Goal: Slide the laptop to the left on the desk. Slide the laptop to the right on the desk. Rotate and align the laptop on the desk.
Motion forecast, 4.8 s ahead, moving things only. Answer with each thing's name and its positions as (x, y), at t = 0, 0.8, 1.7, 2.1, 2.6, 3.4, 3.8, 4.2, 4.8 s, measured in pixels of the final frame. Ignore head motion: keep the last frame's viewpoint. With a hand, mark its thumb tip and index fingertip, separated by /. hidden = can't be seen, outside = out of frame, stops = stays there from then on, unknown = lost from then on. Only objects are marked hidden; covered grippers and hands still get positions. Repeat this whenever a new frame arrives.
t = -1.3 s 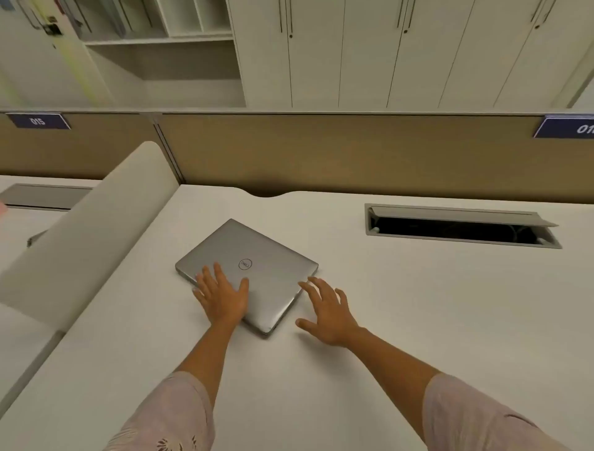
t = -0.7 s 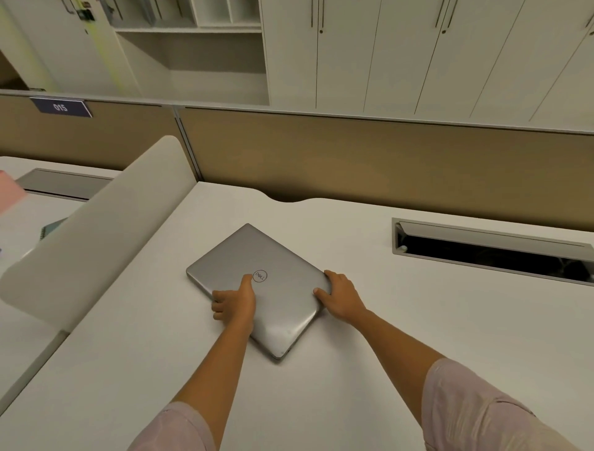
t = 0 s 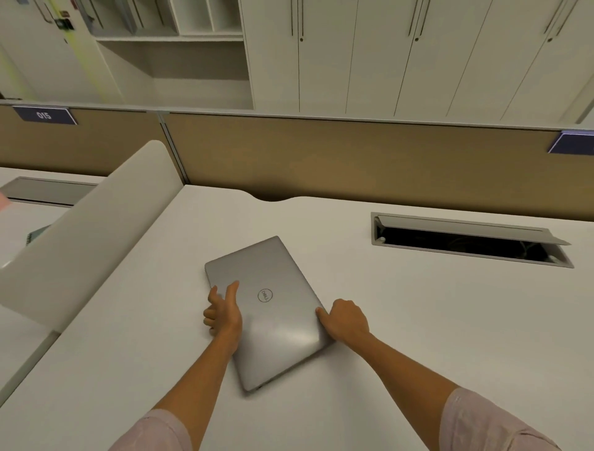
silver Dell laptop: (267, 304) (279, 320) (337, 336) (371, 349) (377, 352) (376, 357) (378, 354) (378, 354) (385, 343)
left hand: (235, 282)/(217, 288) (266, 300)/(218, 313) (323, 319)/(301, 301) (358, 332)/(334, 310) (362, 330)/(336, 305) (333, 364)/(284, 365) (285, 413)/(309, 378) (313, 361)/(316, 375) (328, 315)/(309, 334)
right hand: (321, 305)/(333, 318) (313, 311)/(325, 304) (367, 361)/(382, 365) (407, 374)/(422, 375) (415, 382)/(428, 382) (441, 344)/(465, 319) (435, 335)/(452, 311) (430, 327)/(448, 304) (444, 340)/(468, 331)

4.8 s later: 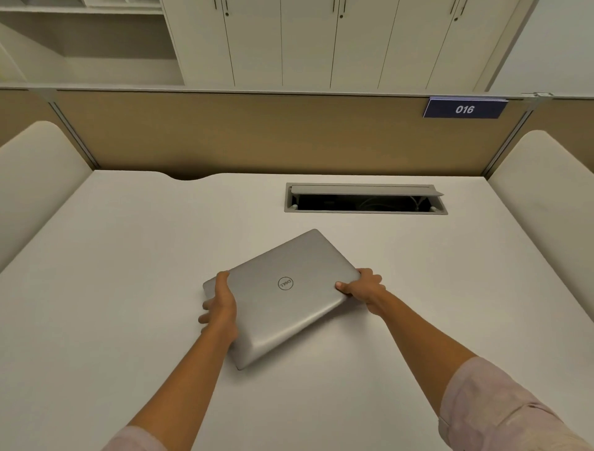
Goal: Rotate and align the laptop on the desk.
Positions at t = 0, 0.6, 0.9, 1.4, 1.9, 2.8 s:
silver Dell laptop: (282, 291) (303, 288) (303, 289) (304, 288) stops
left hand: (223, 271)/(215, 294) (250, 252)/(239, 273) (259, 259)/(238, 266) (278, 330)/(271, 289) (273, 329)/(274, 297) (274, 337)/(276, 310)
right hand: (335, 282)/(358, 273) (350, 308)/(378, 307) (347, 314)/(377, 314) (316, 334)/(327, 290) (317, 328)/(328, 294) (318, 338)/(320, 305)

